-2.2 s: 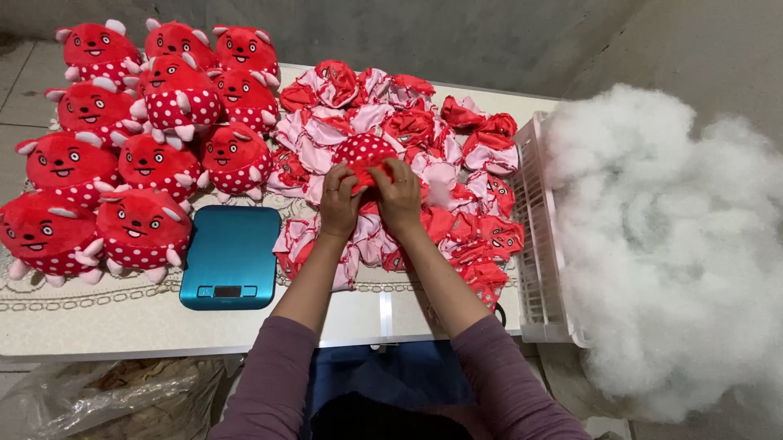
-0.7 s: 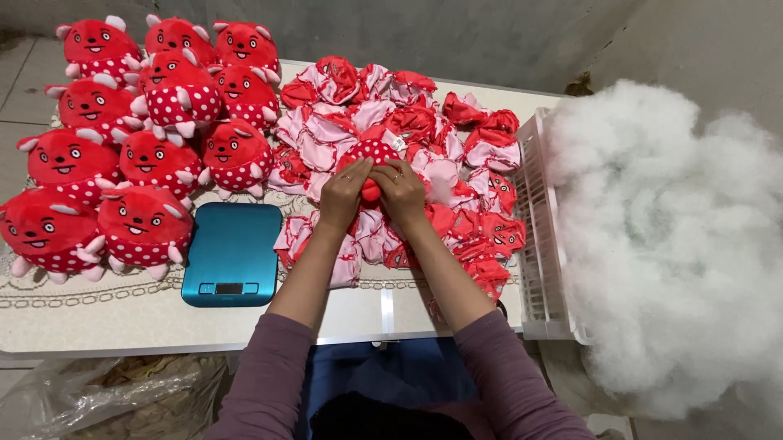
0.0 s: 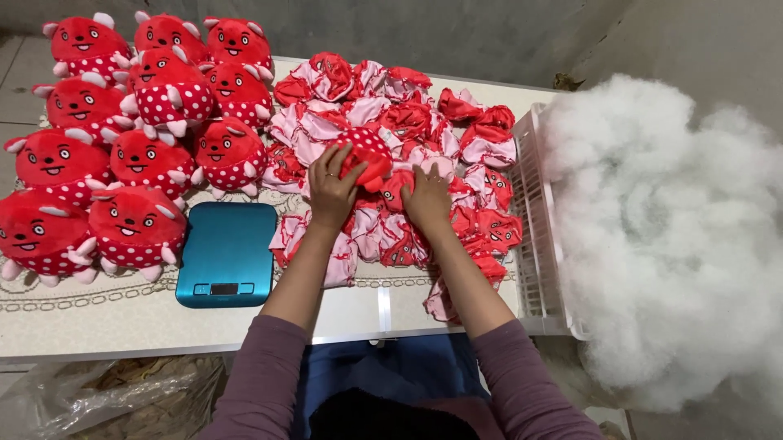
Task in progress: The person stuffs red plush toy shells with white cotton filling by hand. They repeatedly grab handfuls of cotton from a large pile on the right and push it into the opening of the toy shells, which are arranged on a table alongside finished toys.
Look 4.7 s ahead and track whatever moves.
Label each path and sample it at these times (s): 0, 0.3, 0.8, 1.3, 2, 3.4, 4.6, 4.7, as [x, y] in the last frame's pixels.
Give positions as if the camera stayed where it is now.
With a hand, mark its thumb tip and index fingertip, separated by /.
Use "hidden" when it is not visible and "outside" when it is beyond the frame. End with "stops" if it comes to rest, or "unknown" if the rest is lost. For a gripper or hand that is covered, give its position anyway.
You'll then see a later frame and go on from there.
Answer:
small white cotton tuft: [431, 170] [410, 167] [370, 162] [379, 164] hidden hidden hidden hidden
left hand: [360, 170]/[365, 165] [363, 178]/[354, 167] [355, 166]/[352, 145] [368, 168]/[370, 147] [370, 171]/[372, 151] [362, 167]/[367, 125] [365, 171]/[355, 134] [362, 175]/[353, 136]
right hand: [405, 186]/[415, 168] [416, 197]/[416, 178] [373, 165]/[370, 149] [373, 169]/[377, 148] [375, 165]/[379, 150] [370, 164]/[369, 154] [366, 172]/[361, 159] [364, 172]/[360, 159]

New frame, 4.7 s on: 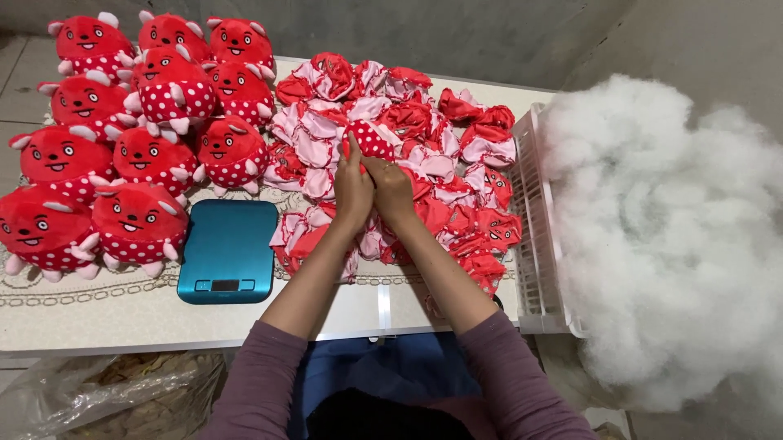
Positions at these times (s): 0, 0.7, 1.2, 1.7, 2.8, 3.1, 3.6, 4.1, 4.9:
red polka-dot plush toy shell: [369, 148] [376, 148] [375, 158] [374, 159] [379, 166] [383, 162] stops
left hand: [363, 175]/[354, 137] [374, 173]/[365, 139] [368, 175]/[373, 161] [383, 185]/[391, 166] [366, 182]/[375, 175] [366, 174]/[371, 171] [368, 180]/[369, 180] [370, 180]/[365, 187] [373, 178]/[376, 177]
right hand: [365, 173]/[361, 160] [381, 170]/[377, 160] [380, 175]/[381, 163] [393, 170]/[391, 167] [391, 187]/[387, 171] [383, 181]/[385, 185] [380, 187]/[379, 187] [380, 182]/[379, 185] [385, 185]/[386, 187]

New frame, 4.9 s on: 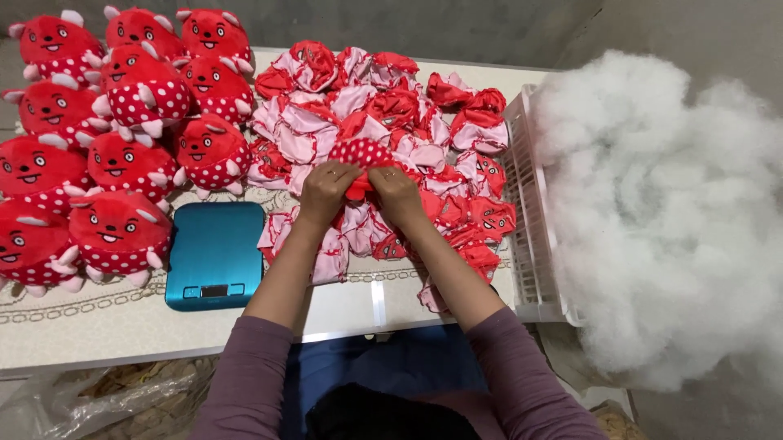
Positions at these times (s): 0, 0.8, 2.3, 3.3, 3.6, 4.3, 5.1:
large wad of white cotton: hidden hidden hidden hidden hidden [547, 195] [523, 193]
left hand: [357, 171]/[361, 170] [370, 190]/[362, 180] [545, 212]/[612, 169] [593, 193]/[641, 183] [595, 200]/[602, 200] [539, 172]/[599, 175] [518, 196]/[509, 194]
right hand: [370, 177]/[371, 179] [375, 190]/[372, 176] [580, 195]/[567, 200] [584, 227]/[594, 207] [604, 201]/[667, 168] [554, 220]/[558, 200] [530, 189]/[557, 159]

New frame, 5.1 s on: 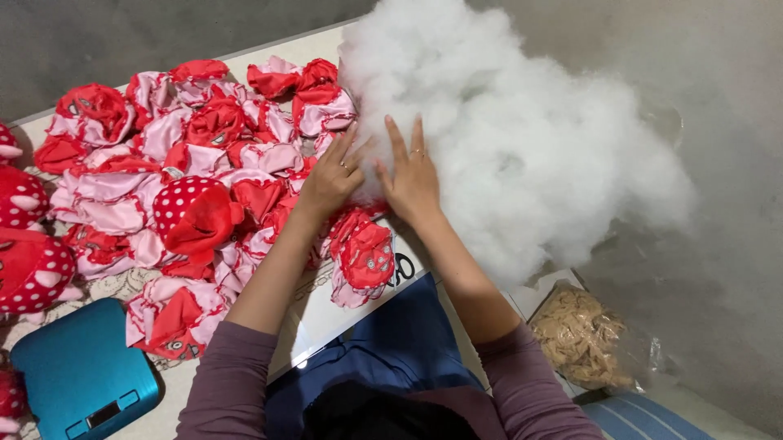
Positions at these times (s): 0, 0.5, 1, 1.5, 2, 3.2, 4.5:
large wad of white cotton: [372, 165] [319, 158] [293, 156] [296, 160] [282, 164] stops
left hand: [370, 169]/[362, 170] [314, 177]/[312, 163] [242, 164]/[250, 150] [267, 160]/[272, 162] [375, 168]/[374, 109] [403, 164]/[411, 153] [390, 174]/[395, 152]
right hand: [376, 159]/[388, 118] [311, 179]/[322, 135] [337, 172]/[331, 150] [326, 173]/[318, 160] [386, 150]/[398, 108] [457, 179]/[442, 163] [405, 173]/[406, 120]

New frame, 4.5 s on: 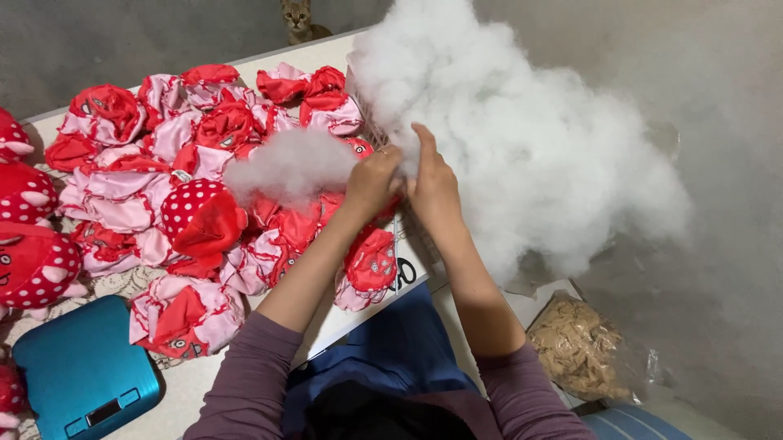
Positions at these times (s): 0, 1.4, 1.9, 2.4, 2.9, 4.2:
large wad of white cotton: [291, 166] [291, 166] [291, 166] [291, 166] [291, 166] [320, 160]
left hand: [396, 179]/[402, 158] [396, 182]/[435, 138] [410, 204]/[437, 140] [362, 157]/[384, 132] [417, 202]/[425, 153] [350, 139]/[333, 114]
right hand: [413, 179]/[416, 127] [420, 210]/[429, 150] [437, 164]/[428, 154] [474, 186]/[464, 170] [455, 104]/[453, 82] [394, 150]/[406, 115]

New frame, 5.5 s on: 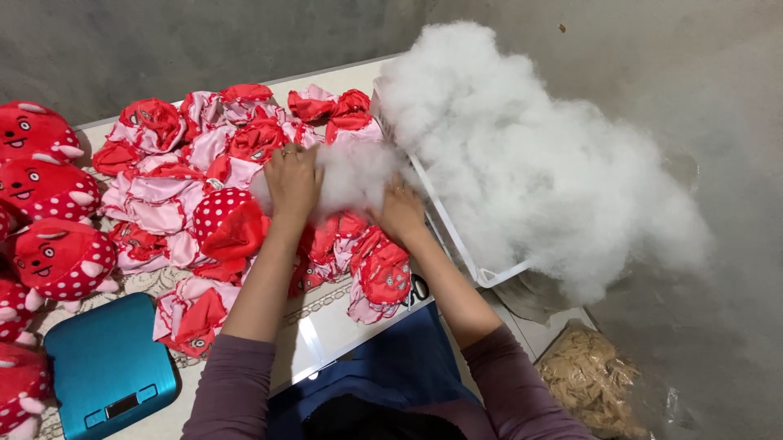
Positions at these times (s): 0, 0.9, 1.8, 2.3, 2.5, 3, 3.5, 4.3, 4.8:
large wad of white cotton: [349, 176] [333, 176] [339, 185] [343, 188] [353, 188] [339, 185] [350, 191] [354, 192] [357, 187]
left hand: [321, 167]/[316, 150] [309, 188]/[280, 164] [290, 197]/[296, 184] [283, 208]/[274, 149] [305, 209]/[296, 157] [285, 185]/[265, 153] [284, 213]/[279, 166] [238, 187]/[233, 186] [191, 184]/[153, 173]
right hand: [365, 209]/[386, 183] [341, 178]/[378, 143] [328, 190]/[327, 138] [324, 179]/[302, 158] [315, 187]/[294, 171] [333, 193]/[324, 172] [296, 191]/[286, 180] [307, 180]/[302, 175] [319, 206]/[303, 199]

